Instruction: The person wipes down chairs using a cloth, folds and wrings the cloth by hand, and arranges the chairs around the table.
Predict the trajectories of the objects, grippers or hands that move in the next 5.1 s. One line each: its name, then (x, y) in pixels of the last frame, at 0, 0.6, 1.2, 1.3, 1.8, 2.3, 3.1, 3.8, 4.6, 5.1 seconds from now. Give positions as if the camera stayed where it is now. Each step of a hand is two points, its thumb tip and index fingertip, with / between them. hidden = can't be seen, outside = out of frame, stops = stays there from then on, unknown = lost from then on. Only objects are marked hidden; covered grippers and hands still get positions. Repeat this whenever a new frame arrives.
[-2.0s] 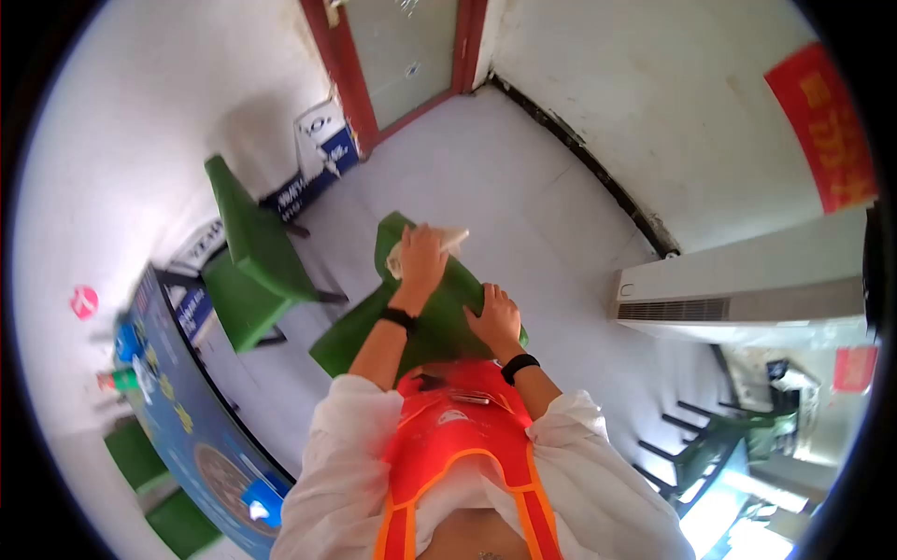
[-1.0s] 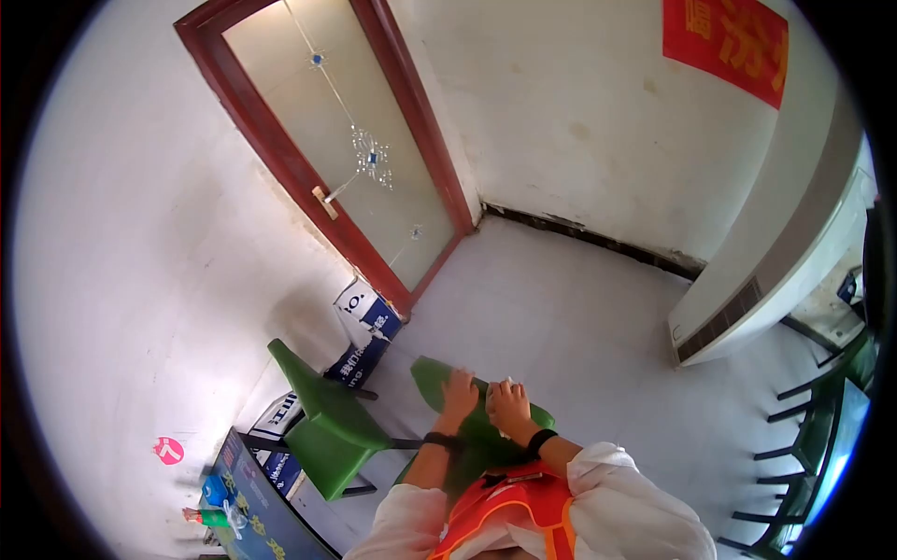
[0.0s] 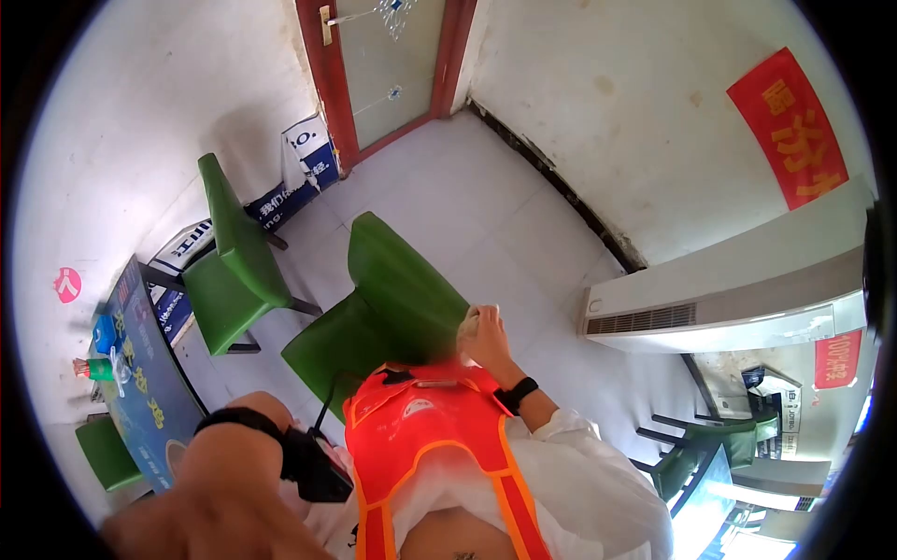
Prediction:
beige cleaning cloth: (471, 330) (455, 317) (450, 314) (450, 313) (451, 325) (451, 323) (450, 319) (452, 322) (419, 292) (461, 307)
right hand: (460, 337)/(475, 310) (443, 309)/(456, 288) (442, 311)/(455, 290) (444, 308)/(455, 288) (446, 307)/(458, 289) (446, 304)/(459, 288) (445, 305)/(458, 289) (444, 303)/(455, 287) (402, 276)/(405, 248) (458, 304)/(468, 297)

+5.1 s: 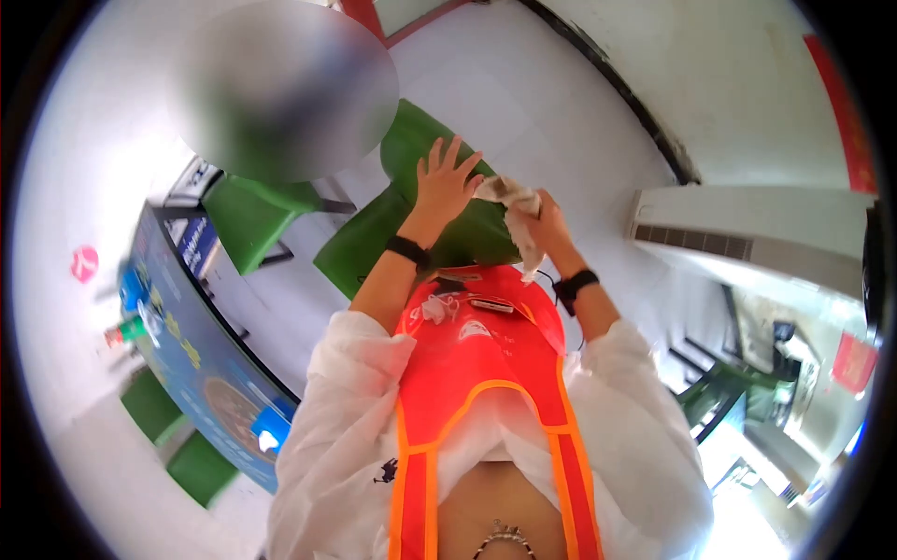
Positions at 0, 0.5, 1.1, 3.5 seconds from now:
beige cleaning cloth: (517, 213) (507, 223) (428, 194) (420, 167)
left hand: (479, 180)/(481, 157) (444, 164)/(435, 135) (466, 162)/(433, 139) unknown
right hand: (515, 210)/(525, 200) (503, 245)/(494, 238) (436, 202)/(424, 187) (425, 175)/(411, 157)

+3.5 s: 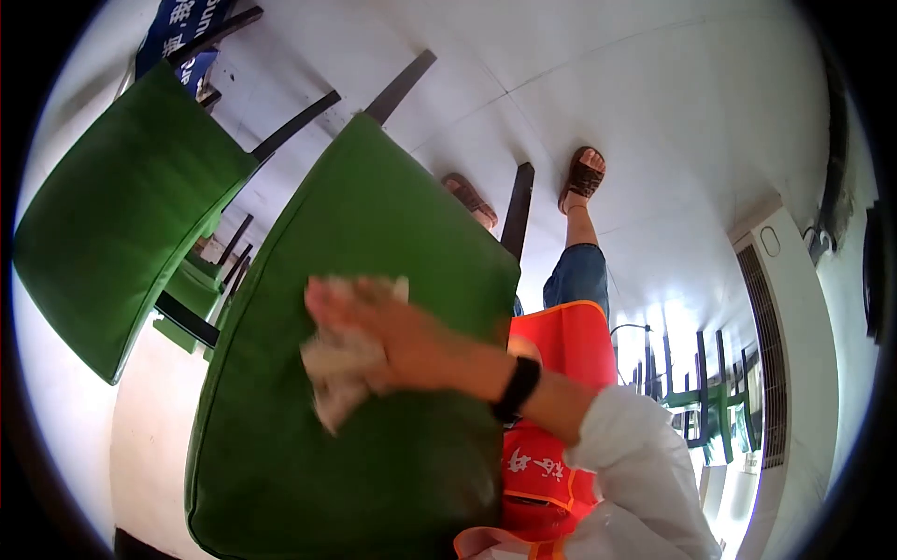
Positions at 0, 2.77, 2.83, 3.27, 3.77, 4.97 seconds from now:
beige cleaning cloth: (343, 357) (469, 298) (472, 285) (431, 438) (446, 448) (443, 543)
right hand: (359, 370)/(323, 294) (461, 302)/(466, 270) (462, 297)/(468, 270) (444, 439)/(432, 396) (459, 465)/(432, 448) (453, 537)/outside

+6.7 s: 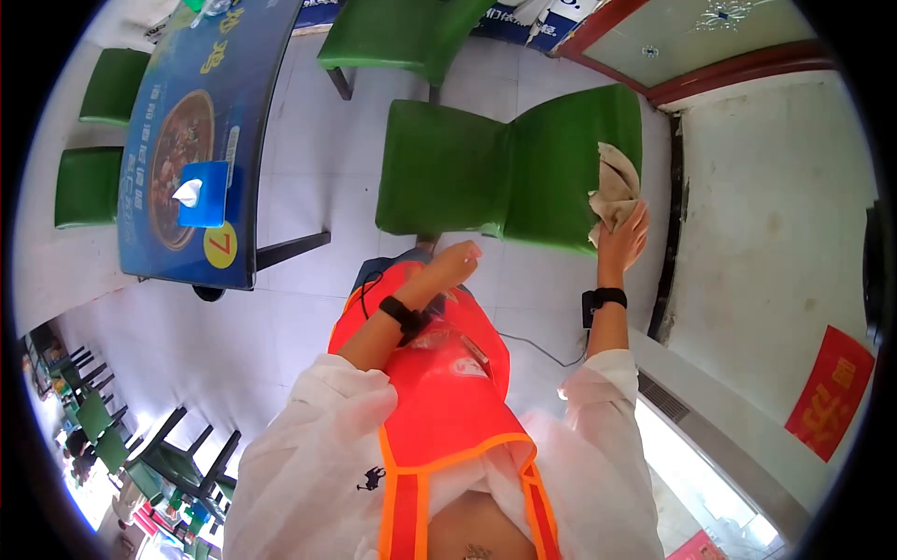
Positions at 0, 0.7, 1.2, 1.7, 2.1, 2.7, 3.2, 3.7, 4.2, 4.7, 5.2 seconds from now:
beige cleaning cloth: (614, 189) (450, 262) (268, 159) (236, 123) (344, 31) outside (390, 8) (378, 36) (339, 73) outside (360, 97)
left hand: (473, 257)/(475, 256) (340, 208)/(347, 201) (285, 175)/(293, 161) (244, 127)/(257, 106) (327, 48)/(336, 52) outside (363, 18)/(374, 10) (364, 51)/(364, 45) (349, 96)/(345, 100) outside (348, 102)/(353, 103)
right hand: (606, 221)/(641, 202) (472, 239)/(482, 205) (279, 187)/(270, 155) (244, 121)/(242, 120) (350, 25)/(336, 22) outside (418, 12)/(410, 4) (385, 46)/(385, 35) (344, 54)/(338, 55) outside (370, 85)/(370, 88)

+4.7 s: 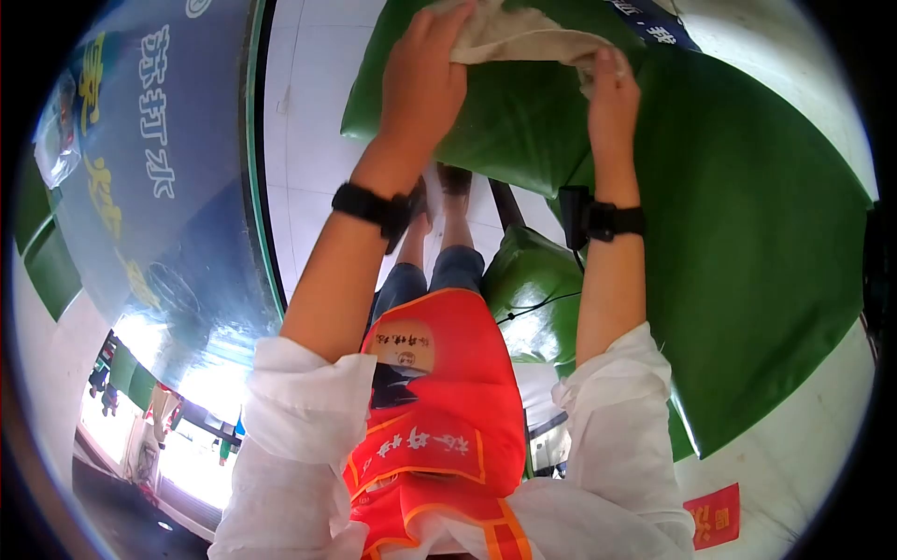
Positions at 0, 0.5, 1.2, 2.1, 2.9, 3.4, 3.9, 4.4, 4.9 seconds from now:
beige cleaning cloth: (521, 36) (436, 283) (555, 56) (560, 84) (519, 47) outside (617, 31) (569, 65) (513, 109)
left hand: (444, 54)/(473, 8) (415, 284)/(422, 273) (491, 103)/(506, 76) (430, 114)/(406, 43) (405, 105)/(405, 45) (403, 101)/(400, 43) (401, 110)/(401, 44) (413, 108)/(407, 43) (400, 100)/(400, 42)
right hand: (602, 52)/(583, 45) (456, 267)/(453, 259) (610, 127)/(609, 107) (536, 141)/(558, 111) (473, 98)/(487, 55) (479, 9)/outside (610, 6)/(618, 11) outside outside

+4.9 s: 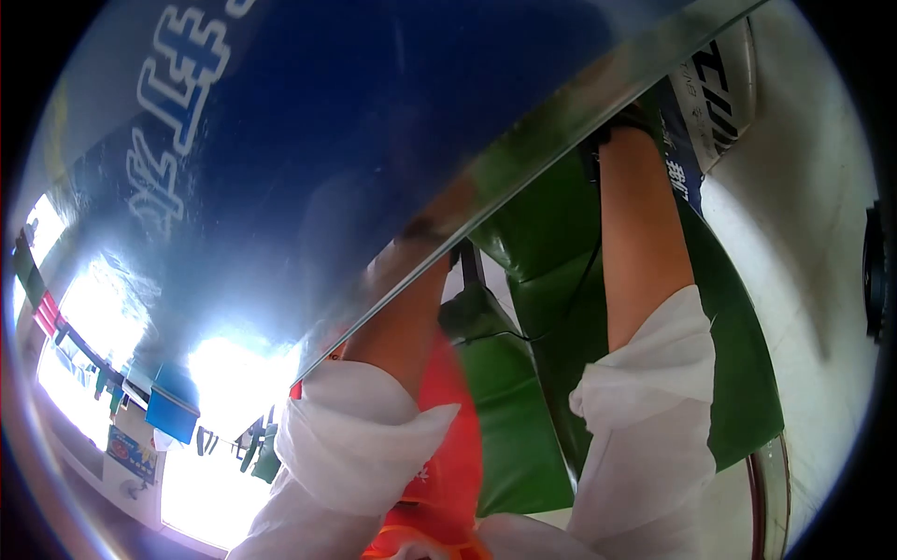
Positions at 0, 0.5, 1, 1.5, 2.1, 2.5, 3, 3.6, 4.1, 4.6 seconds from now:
beige cleaning cloth: (535, 194) (457, 217) (436, 221) (580, 360) (598, 559) outside outside outside (711, 531) (654, 511)
left hand: (450, 142)/(494, 90) (390, 273)/(378, 244) (493, 273)/(495, 256) (539, 382)/(550, 359) (578, 555)/(620, 528) outside outside outside (687, 531)/(711, 522) (625, 523)/(640, 516)
right hand: (548, 18)/(539, 14) (413, 231)/(416, 222) (462, 264)/(459, 250) (554, 387)/(551, 365) outside/(621, 559) outside outside outside (615, 516)/(621, 507) (611, 504)/(624, 503)

